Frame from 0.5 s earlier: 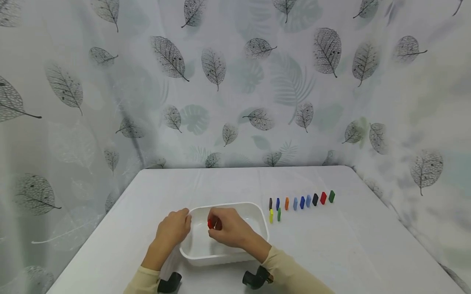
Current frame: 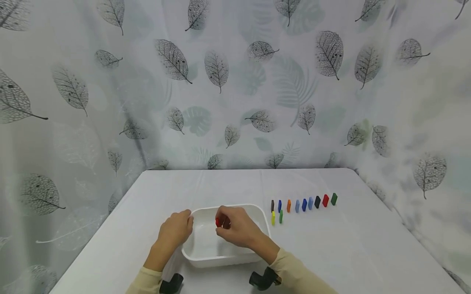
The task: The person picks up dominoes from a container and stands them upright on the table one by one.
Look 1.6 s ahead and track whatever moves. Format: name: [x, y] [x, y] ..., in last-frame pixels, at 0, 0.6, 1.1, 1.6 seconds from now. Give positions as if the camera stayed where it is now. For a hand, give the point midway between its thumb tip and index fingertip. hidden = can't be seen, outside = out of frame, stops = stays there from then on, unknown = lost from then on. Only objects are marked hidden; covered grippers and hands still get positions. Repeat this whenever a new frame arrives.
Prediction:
red domino: [219, 222] [227, 217] [237, 214] [246, 211]
right hand: [219, 227] [227, 222] [236, 218] [246, 215]

